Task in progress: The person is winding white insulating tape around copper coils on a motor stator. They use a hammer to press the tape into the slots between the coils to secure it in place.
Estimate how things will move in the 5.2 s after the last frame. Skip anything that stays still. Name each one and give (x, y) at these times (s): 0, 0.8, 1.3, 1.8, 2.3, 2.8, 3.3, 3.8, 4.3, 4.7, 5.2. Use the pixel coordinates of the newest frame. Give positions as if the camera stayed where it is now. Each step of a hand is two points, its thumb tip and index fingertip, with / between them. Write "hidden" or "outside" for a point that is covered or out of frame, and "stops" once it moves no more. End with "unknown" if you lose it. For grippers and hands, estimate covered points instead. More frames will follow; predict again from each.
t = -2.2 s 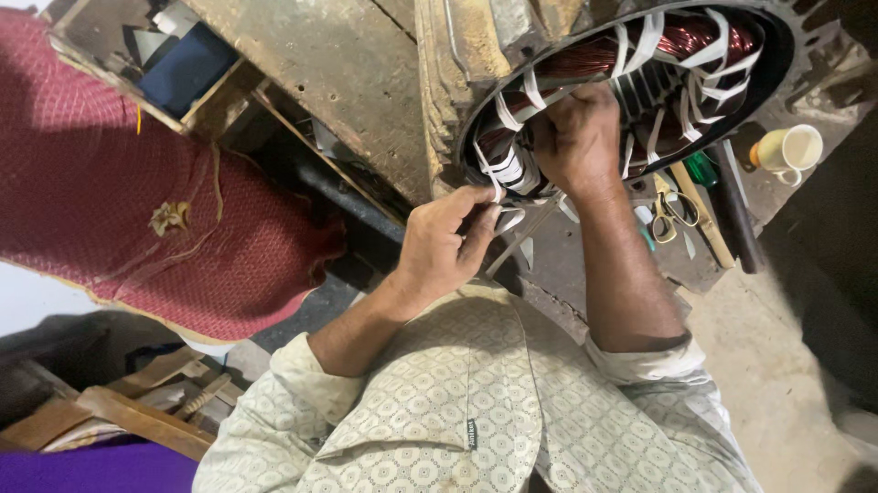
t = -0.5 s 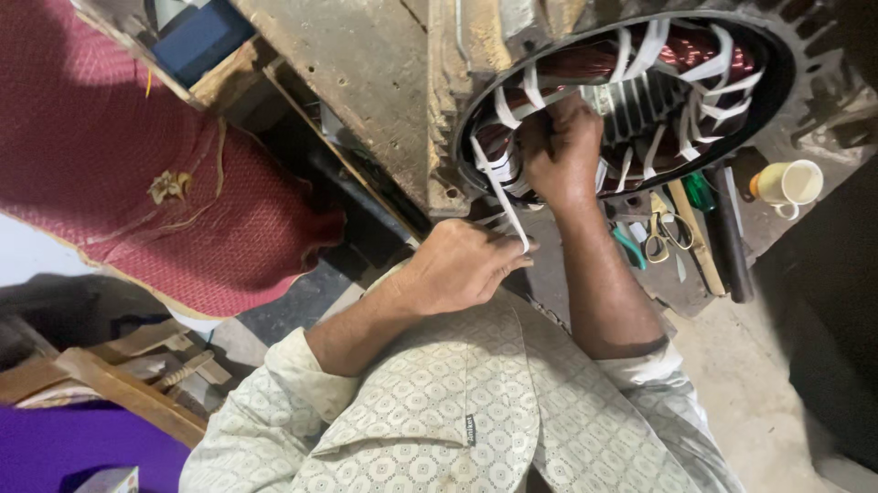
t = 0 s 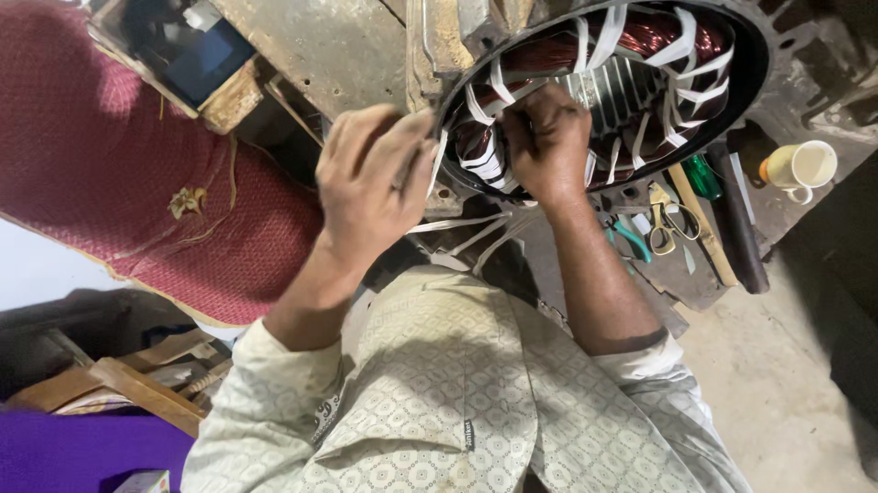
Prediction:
white insulating tape strip: (428, 205) (427, 232) (445, 235) (452, 227) (328, 326) (326, 225) (422, 204) (445, 240) (486, 262) (504, 240) (501, 277)
left hand: (431, 140)/(425, 115) (439, 119)/(448, 108) (422, 187)/(418, 186) (295, 293)/(302, 293) (342, 243)/(346, 241) (422, 355)/(431, 343) (434, 365)/(442, 366) (446, 346)/(450, 329) (473, 337)/(468, 334) (457, 332)/(445, 320) (564, 386)/(571, 369)
right hand: (505, 111)/(512, 115) (496, 127)/(500, 105) (492, 197)/(507, 168) (422, 235)/(426, 235) (208, 428)/(214, 420) (306, 356)/(289, 346) (454, 296)/(456, 283) (466, 377)/(464, 366) (559, 386)/(560, 382) (590, 363)/(589, 358) (586, 391)/(596, 394)

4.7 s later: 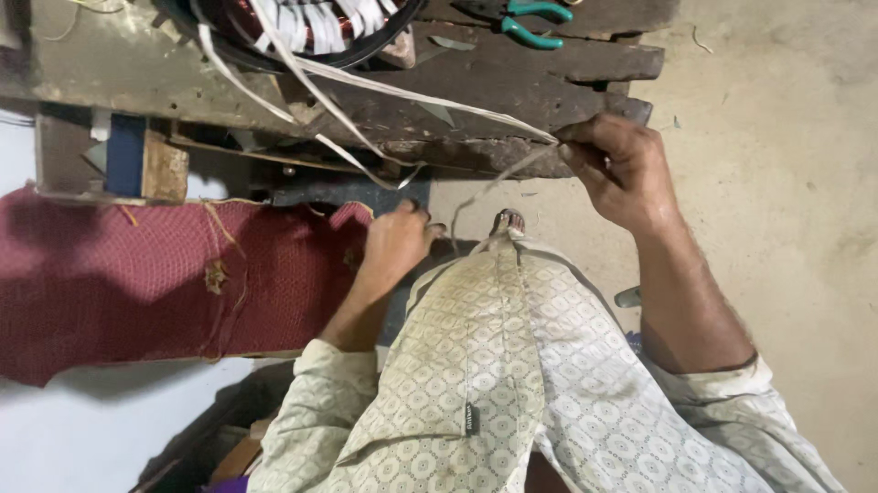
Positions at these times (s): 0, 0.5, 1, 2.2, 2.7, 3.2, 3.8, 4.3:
white insulating tape strip: (412, 101) (382, 118) (382, 126) (338, 115) (341, 120) (335, 103) (354, 108) (282, 155)
left hand: (448, 220)/(433, 218) (525, 179)/(525, 159) (524, 195)/(525, 176) (453, 219)/(452, 192) (460, 198)/(461, 177) (326, 96)/(290, 72) (345, 72)/(334, 82) (269, 286)/(258, 282)
right hand: (566, 150)/(562, 145) (560, 171)/(565, 164) (539, 183)/(553, 181) (456, 82)/(452, 38) unknown

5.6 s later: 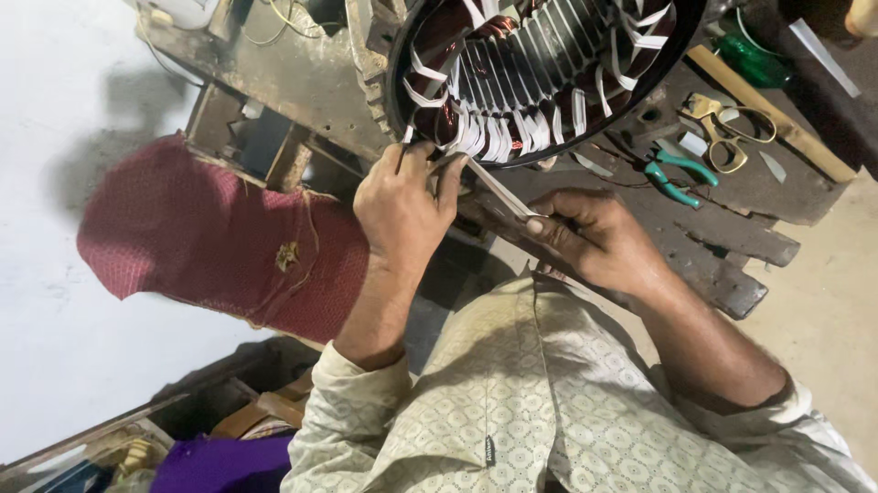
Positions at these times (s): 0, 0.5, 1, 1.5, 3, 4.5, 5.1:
white insulating tape strip: (480, 178) (421, 165) (443, 176) (438, 169) (441, 172) (453, 181) (437, 191)
left hand: (456, 160)/(428, 150) (396, 196)/(399, 201) (430, 219)/(444, 204) (447, 212)/(447, 200) (432, 206)/(430, 200) (428, 203)/(427, 187) (429, 211)/(427, 188)
right hand: (532, 232)/(527, 229) (477, 203)/(471, 197) (494, 212)/(492, 202) (468, 225)/(474, 210) (576, 162)/(571, 163) (483, 210)/(482, 174) (568, 212)/(513, 235)

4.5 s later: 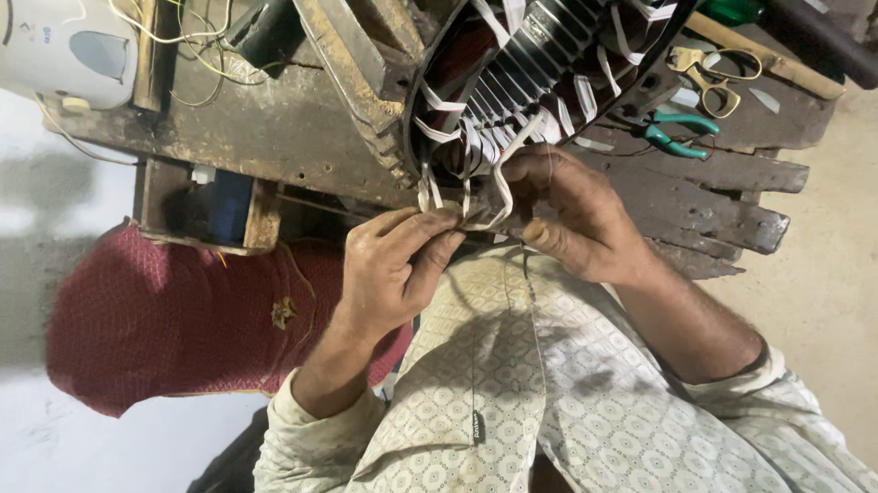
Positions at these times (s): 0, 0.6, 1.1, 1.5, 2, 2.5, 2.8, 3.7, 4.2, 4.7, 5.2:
white insulating tape strip: (480, 203) (469, 220) (442, 175) (461, 175) (455, 167) (514, 201) (501, 205) (500, 210) (513, 209) (514, 204) (510, 212)
ball-peen hammer with dark handle: (803, 30) (803, 30) (803, 30) (803, 30) (803, 30) (803, 30) outside (575, 176) (579, 156) (569, 188) (548, 199)
left hand: (459, 234)/(453, 217) (461, 241)/(452, 217) (391, 213)/(385, 205) (497, 231)/(477, 223) (468, 265)/(455, 263) (534, 236)/(512, 234) (527, 229)/(507, 227) (526, 248)/(501, 242) (539, 244)/(513, 237) (532, 246)/(506, 241) (532, 245)/(508, 240)
right hand: (525, 227)/(508, 187) (630, 208)/(570, 245) (545, 121)/(542, 125) (503, 165)/(527, 146) (526, 179)/(550, 171) (779, 11)/(793, 10) outside (532, 200)/(537, 161) (535, 203)/(535, 171) (518, 215)/(516, 177) (518, 216)/(509, 179)

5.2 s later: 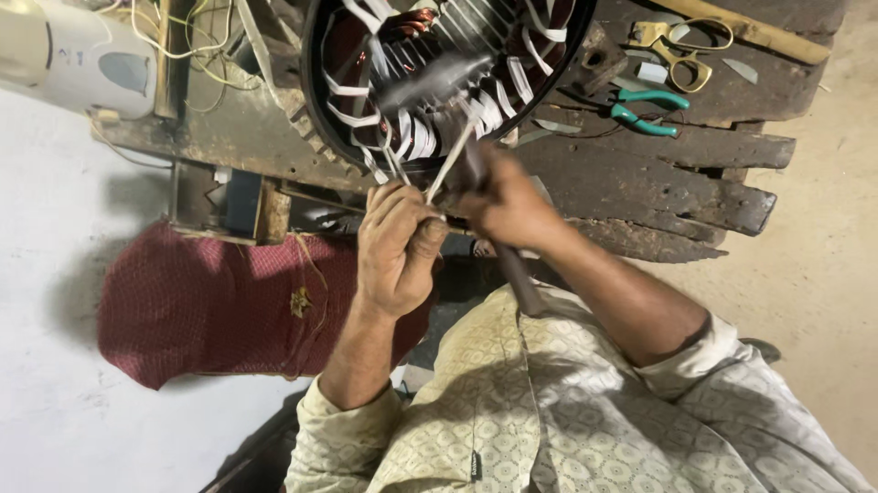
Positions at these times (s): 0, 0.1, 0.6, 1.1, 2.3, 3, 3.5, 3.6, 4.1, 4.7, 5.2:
white insulating tape strip: (432, 189) (437, 186) (416, 204) (402, 187) (405, 203) (405, 214) (399, 121) (404, 145) (388, 166) (453, 154) (445, 190)
ball-peen hammer with dark handle: (480, 178) (486, 172) (472, 198) (477, 236) (616, 211) (667, 147) stops
left hand: (449, 219)/(437, 217) (450, 220)/(438, 218) (431, 240)/(423, 234) (436, 263)/(426, 254) (440, 268)/(425, 256) (444, 254)/(438, 240) (418, 262)/(400, 256) (399, 265)/(380, 257) (378, 277)/(377, 245) (450, 227)/(454, 206) (433, 197)/(432, 186)
right hand: (478, 200)/(470, 164) (477, 202)/(474, 171) (474, 203)/(491, 180) (483, 207)/(488, 201) (601, 203)/(615, 185) (423, 208)/(409, 194) (463, 141)/(495, 166) (470, 111)/(492, 143) (459, 85)/(459, 100) (490, 146)/(465, 149) (459, 197)/(428, 177)

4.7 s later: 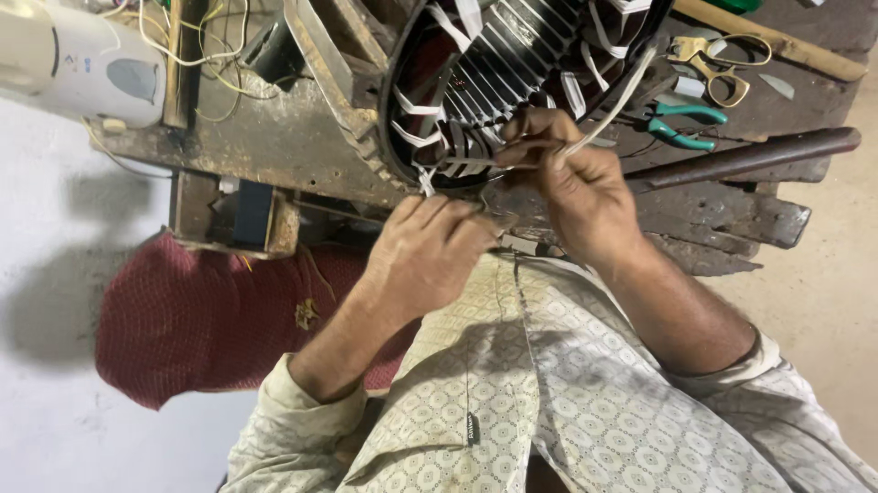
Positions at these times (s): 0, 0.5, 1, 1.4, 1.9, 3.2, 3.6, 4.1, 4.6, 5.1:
white insulating tape strip: (501, 171) (495, 208) (487, 227) (454, 212) (469, 202) (435, 188) (422, 212) (440, 194) (409, 219) (303, 284)
left hand: (489, 243)/(494, 222) (478, 215)/(476, 203) (477, 237)/(473, 229) (452, 235)/(452, 208) (435, 226)/(433, 226) (329, 212)/(361, 227) (312, 243)/(308, 258) (450, 205)/(431, 222) (372, 260)/(381, 257) (196, 393)/(210, 376)
right hand: (550, 165)/(521, 168) (519, 217)/(483, 196) (476, 238)/(442, 199) (467, 203)/(480, 195) (532, 174)/(547, 170) (549, 71)/(545, 104) (555, 207)/(553, 212) (448, 141)/(449, 118) (490, 196)/(489, 191) (471, 139)/(475, 123)

